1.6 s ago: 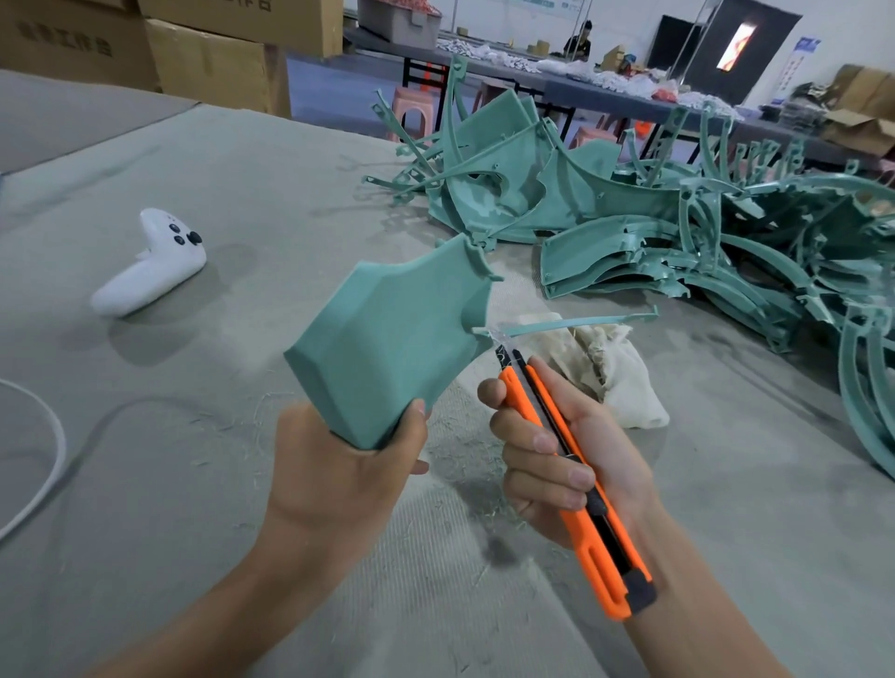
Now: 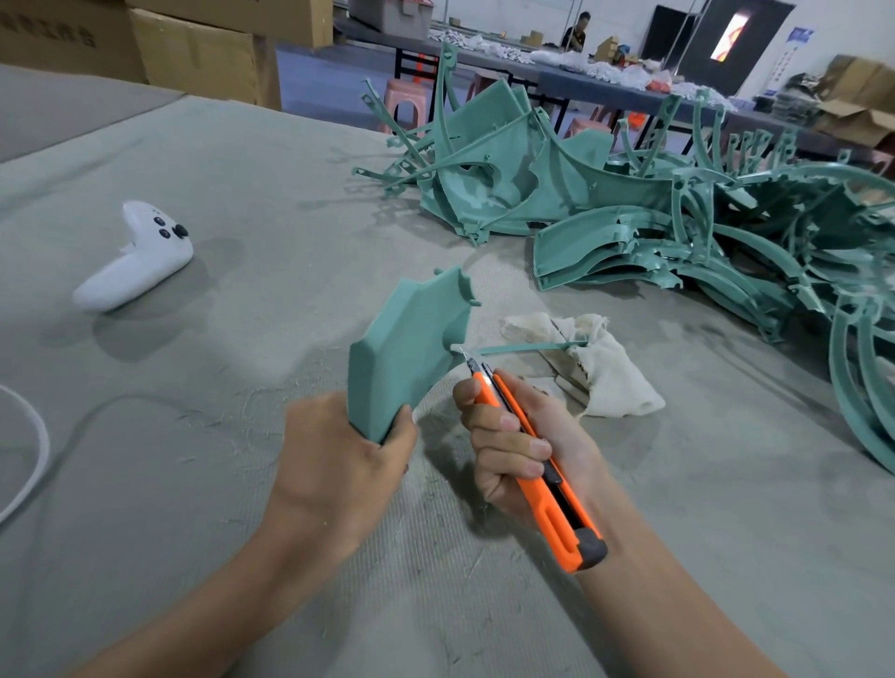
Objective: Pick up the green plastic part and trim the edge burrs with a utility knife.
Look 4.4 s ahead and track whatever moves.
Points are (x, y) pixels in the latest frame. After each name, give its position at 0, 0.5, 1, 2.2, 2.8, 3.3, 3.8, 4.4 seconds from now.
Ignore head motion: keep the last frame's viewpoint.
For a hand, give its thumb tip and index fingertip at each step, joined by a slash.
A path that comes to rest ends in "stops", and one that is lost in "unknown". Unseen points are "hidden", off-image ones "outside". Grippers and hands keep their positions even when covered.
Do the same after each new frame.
green plastic part with long thin arm: (410, 350) (401, 350) (406, 356) (402, 354) (370, 343) (388, 344) (400, 347) (367, 327)
orange utility knife: hidden hidden (516, 471) (507, 470) (502, 402) (486, 406) (491, 403) (565, 363)
left hand: (400, 404)/(390, 439) (397, 404)/(381, 444) (401, 407)/(391, 449) (399, 407)/(389, 446) (390, 403)/(393, 407) (395, 400)/(396, 410) (396, 398)/(391, 435) (388, 390)/(387, 407)

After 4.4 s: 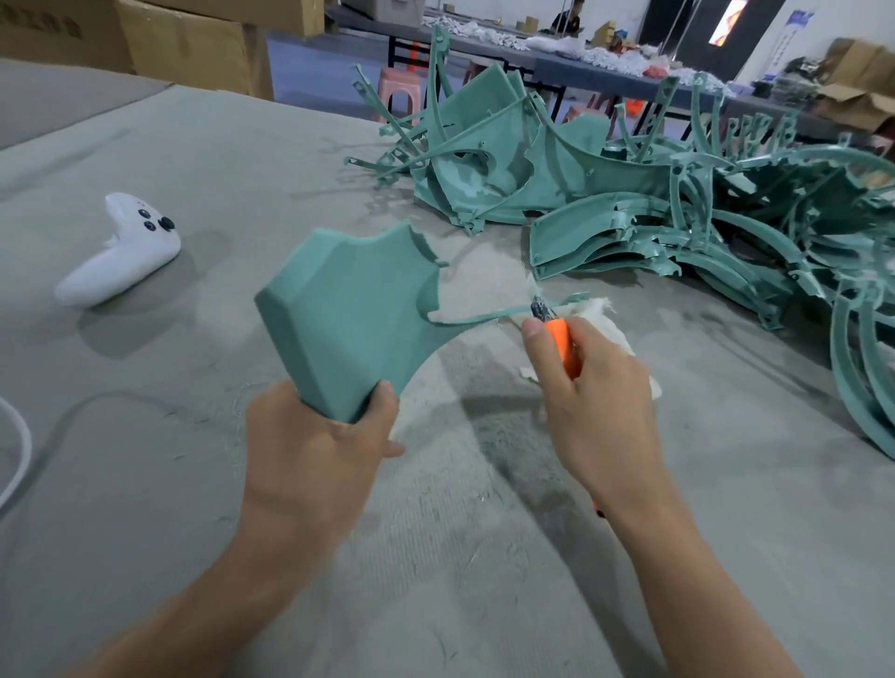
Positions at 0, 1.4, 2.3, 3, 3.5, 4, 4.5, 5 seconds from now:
green plastic part with long thin arm: (358, 319) (356, 310) (362, 309) (377, 322) (395, 344) (403, 344) (369, 335) (377, 334)
orange utility knife: (562, 352) (547, 397) (531, 438) hidden hidden (489, 453) (516, 431) (522, 419)
left hand: (381, 383)/(380, 400) (396, 379)/(395, 355) (389, 373)/(381, 353) (406, 384)/(401, 377) (401, 401)/(400, 417) (407, 398)/(398, 420) (393, 395)/(397, 386) (404, 400)/(407, 372)
right hand: (531, 316)/(559, 378) (480, 343)/(501, 376) (507, 331)/(436, 388) unknown

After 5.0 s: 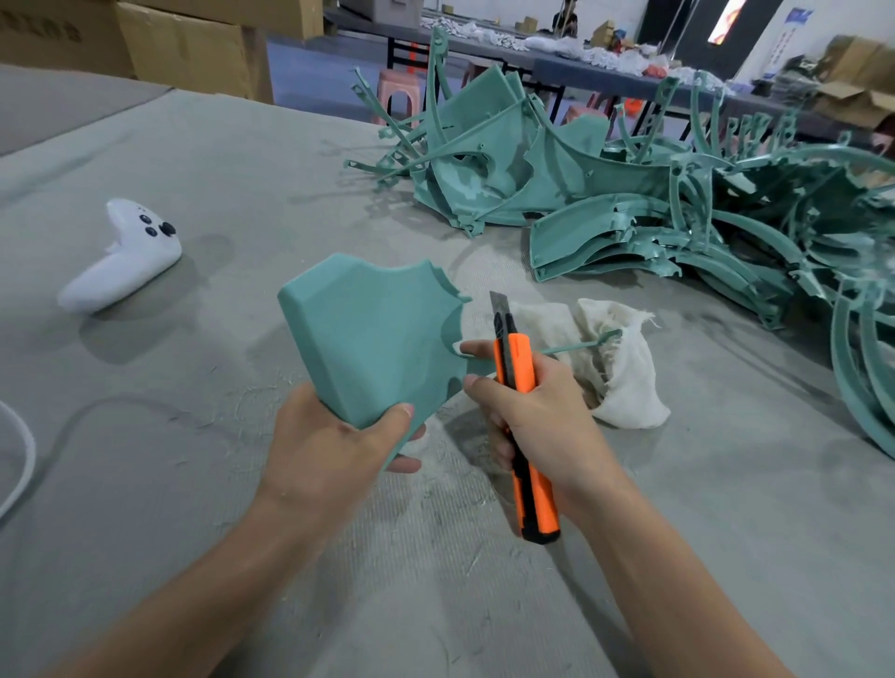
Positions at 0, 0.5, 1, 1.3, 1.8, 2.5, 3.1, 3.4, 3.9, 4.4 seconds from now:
green plastic part with long thin arm: (378, 338) (377, 337) (381, 334) (358, 328) (329, 312) (270, 308) (324, 310) (327, 314) (318, 316) (315, 308)
orange utility knife: (523, 422) (529, 414) (538, 407) (545, 387) (606, 341) (665, 372) (616, 343) (584, 348) (538, 360) (518, 364)
crumpled white cloth: (604, 361) (619, 366) (631, 362) (627, 355) (595, 334) (622, 309) (660, 337) stops
left hand: (405, 404)/(408, 376) (415, 401)/(410, 367) (420, 402)/(413, 363) (404, 392)/(402, 360) (382, 374)/(377, 345) (340, 360)/(344, 351) (381, 374)/(375, 351) (381, 379)/(378, 361) (387, 377)/(382, 354) (381, 363)/(380, 343)
right hand: (466, 374)/(462, 347) (476, 364)/(472, 347) (487, 364)/(483, 351) (493, 358)/(500, 355) (585, 307)/(582, 357) (636, 299)/(647, 286) (590, 311)/(598, 360) (555, 322)/(570, 373) (517, 334)/(517, 388) (481, 340)/(503, 393)

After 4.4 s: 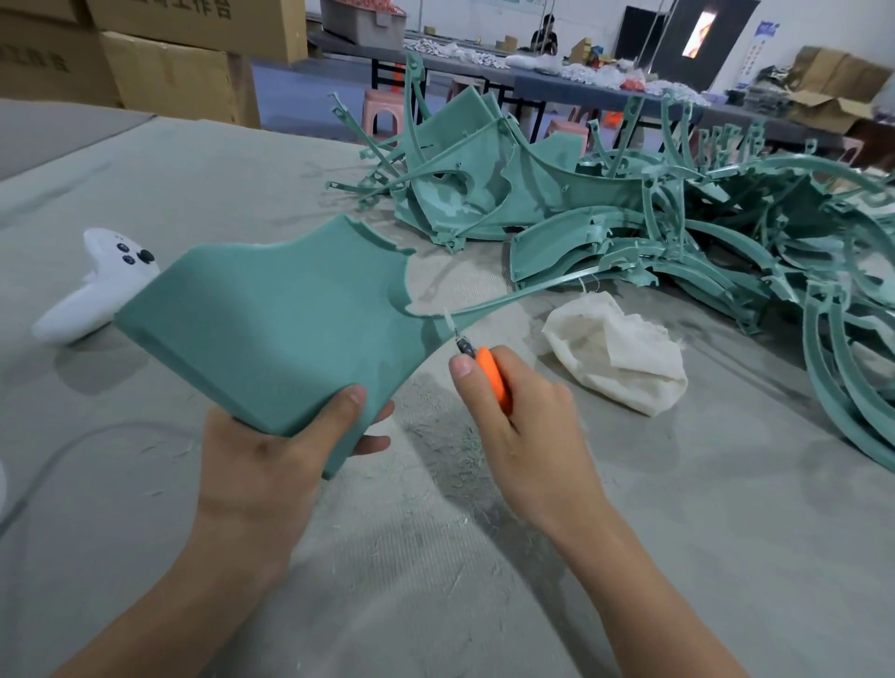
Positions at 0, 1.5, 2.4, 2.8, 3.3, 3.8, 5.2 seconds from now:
green plastic part with long thin arm: (287, 333) (290, 335) (304, 331) (286, 332) (304, 334) (331, 336) (364, 380)
orange utility knife: (491, 380) (589, 349) (471, 361) (582, 365) (460, 400) (531, 355) (483, 419)
left hand: (355, 385)/(352, 365) (357, 389)/(353, 377) (359, 392)/(356, 378) (353, 387)/(349, 374) (367, 393)/(368, 377) (372, 381)/(366, 372) (299, 413)/(302, 318)
right hand: (452, 359)/(479, 410) (551, 321)/(586, 354) (480, 353)/(466, 403) (572, 313)/(536, 355) (434, 382)/(433, 426) (507, 336)/(499, 373) (446, 412)/(451, 430)

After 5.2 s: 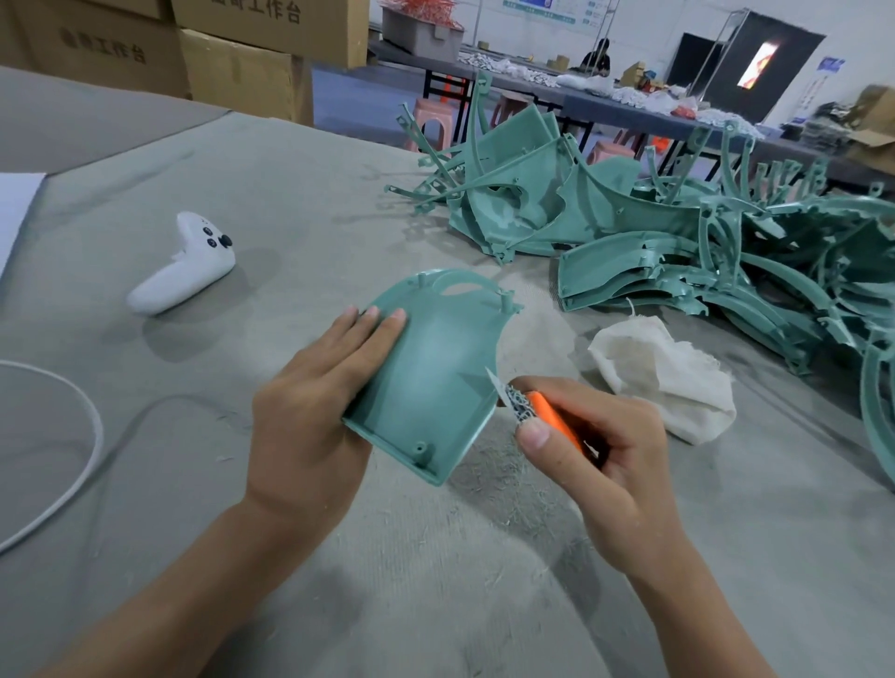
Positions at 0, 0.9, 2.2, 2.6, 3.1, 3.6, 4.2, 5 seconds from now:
green plastic part with long thin arm: (428, 375) (452, 387) (435, 376) (439, 377) (388, 325) (398, 331) (423, 342) (423, 348)
orange utility knife: (551, 422) (576, 390) (551, 435) (599, 435) (581, 400) (520, 426) (518, 429) (514, 435)
left hand: (363, 400)/(381, 310) (388, 409)/(403, 328) (360, 400)/(383, 325) (366, 404)/(392, 329) (352, 351)/(389, 287) (366, 352)/(395, 297) (378, 380)/(407, 298) (385, 386)/(409, 307)
right hand: (525, 410)/(511, 431) (540, 363)/(546, 353) (502, 427)/(502, 323) (509, 399)/(509, 374) (544, 390)/(512, 374) (482, 412)/(506, 445) (486, 411)/(493, 444) (476, 420)/(496, 449)

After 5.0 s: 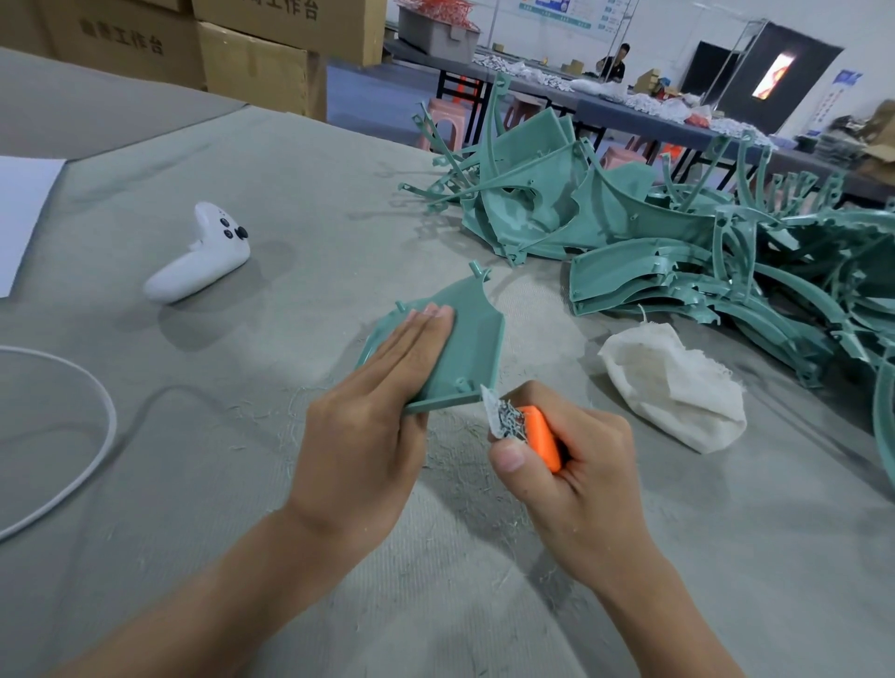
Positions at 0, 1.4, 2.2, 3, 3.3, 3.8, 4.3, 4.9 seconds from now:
green plastic part with long thin arm: (442, 345) (445, 340) (449, 345) (448, 355) (468, 372) (451, 346) (469, 376) (477, 379)
orange utility knife: (536, 435) (538, 429) (539, 423) (542, 409) (575, 366) (541, 429) (567, 378) (629, 405)
left hand: (402, 382)/(429, 304) (401, 382)/(426, 298) (399, 390)/(431, 305) (410, 388)/(433, 310) (421, 404)/(456, 321) (408, 387)/(435, 304) (425, 400)/(462, 329) (423, 399)/(468, 334)
right hand: (501, 418)/(514, 448) (499, 406)/(552, 448) (509, 402)/(552, 452) (511, 391)/(541, 444) (552, 341)/(558, 406) (511, 409)/(529, 455) (542, 351)/(563, 421) (556, 353)/(559, 357)

